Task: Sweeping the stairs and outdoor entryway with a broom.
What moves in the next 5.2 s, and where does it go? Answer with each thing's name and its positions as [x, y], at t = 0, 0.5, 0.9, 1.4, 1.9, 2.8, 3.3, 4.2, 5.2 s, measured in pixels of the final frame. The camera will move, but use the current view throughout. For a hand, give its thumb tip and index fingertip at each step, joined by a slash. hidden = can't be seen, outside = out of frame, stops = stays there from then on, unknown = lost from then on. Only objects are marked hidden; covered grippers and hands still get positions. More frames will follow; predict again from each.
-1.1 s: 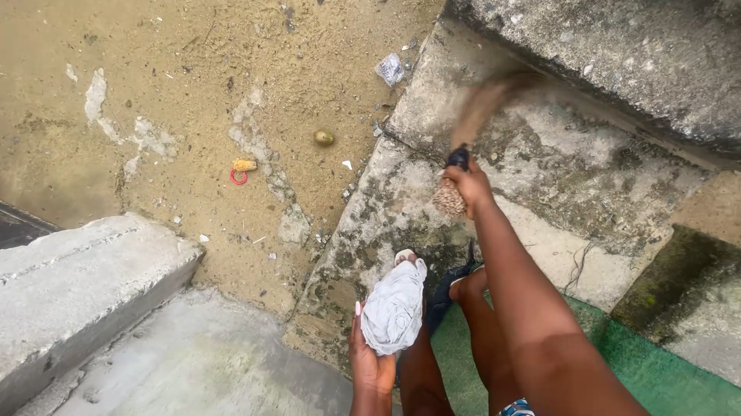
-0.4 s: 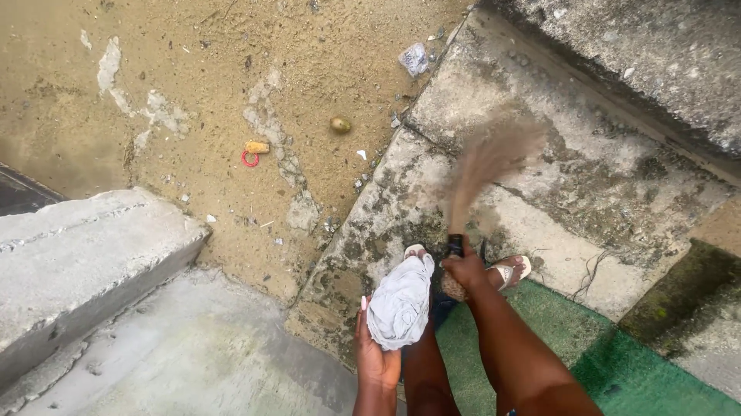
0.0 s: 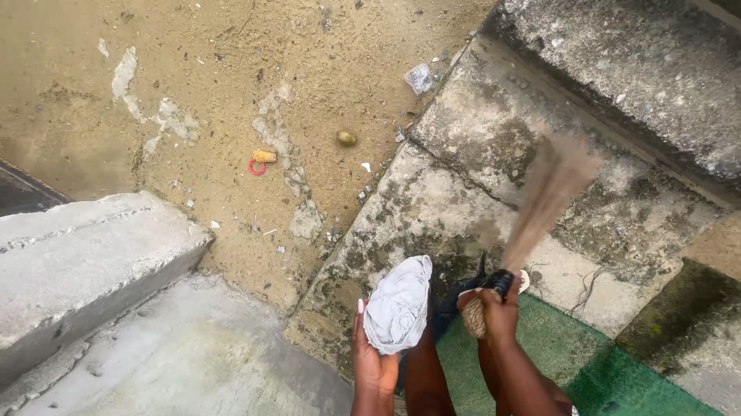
straw hand broom with black binding: [527, 231] [413, 155] [513, 170] [459, 185] [346, 261] [348, 251] [315, 286] [448, 171] [449, 21]
crumpled white cloth: [397, 305] [395, 299] [383, 296] [395, 301] [387, 289] [375, 304] [363, 307] [425, 304] [655, 5]
left hand: [358, 313]/[369, 299] [356, 303]/[365, 290] [346, 303]/[356, 290] [354, 306]/[365, 292] [350, 293]/[361, 278] [338, 303]/[349, 292] [329, 311]/[350, 293] [383, 300]/[374, 270] outside
right hand: [482, 292]/[506, 276] [433, 223]/[445, 180] [475, 194]/[477, 190] [474, 268]/[495, 233] [403, 325]/[407, 307] [395, 299]/[394, 288] [386, 358]/[381, 326] [475, 275]/[487, 213] [466, 67]/[459, 68]

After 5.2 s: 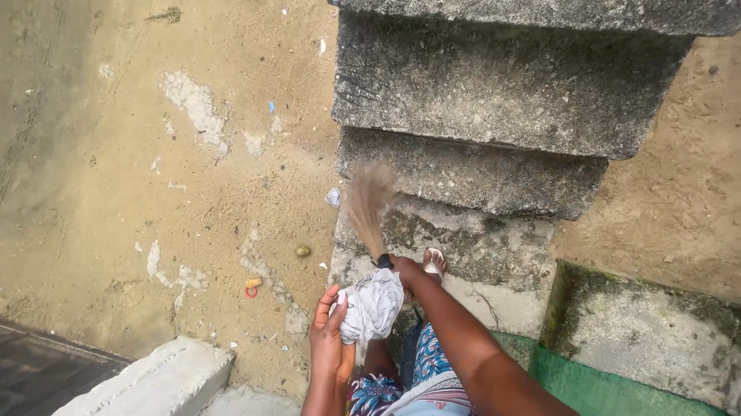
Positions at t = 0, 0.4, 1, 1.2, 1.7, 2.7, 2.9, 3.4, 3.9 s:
straw hand broom with black binding: [374, 237] [556, 251] [401, 196] [486, 228] [366, 179] [278, 215] [385, 201] [582, 198] [289, 184]
crumpled white cloth: [369, 305] [373, 258] [338, 243] [345, 238] [327, 244] [307, 243] [315, 246] [355, 243] [308, 242]
left hand: [342, 303]/[338, 286] [347, 255]/[344, 243] [313, 238]/[310, 227] [322, 234]/[319, 224] [304, 239]/[302, 231] [280, 239]/[278, 228] [287, 243]/[284, 231] [332, 236]/[328, 224] [280, 239]/[276, 225]
right hand: [385, 265]/[387, 261] [522, 278]/[535, 268] [405, 230]/[407, 218] [468, 257]/[472, 252] [371, 202]/[376, 198] [306, 256]/[310, 251] [395, 239]/[406, 214] [541, 217]/[554, 216] [325, 227]/[324, 215]

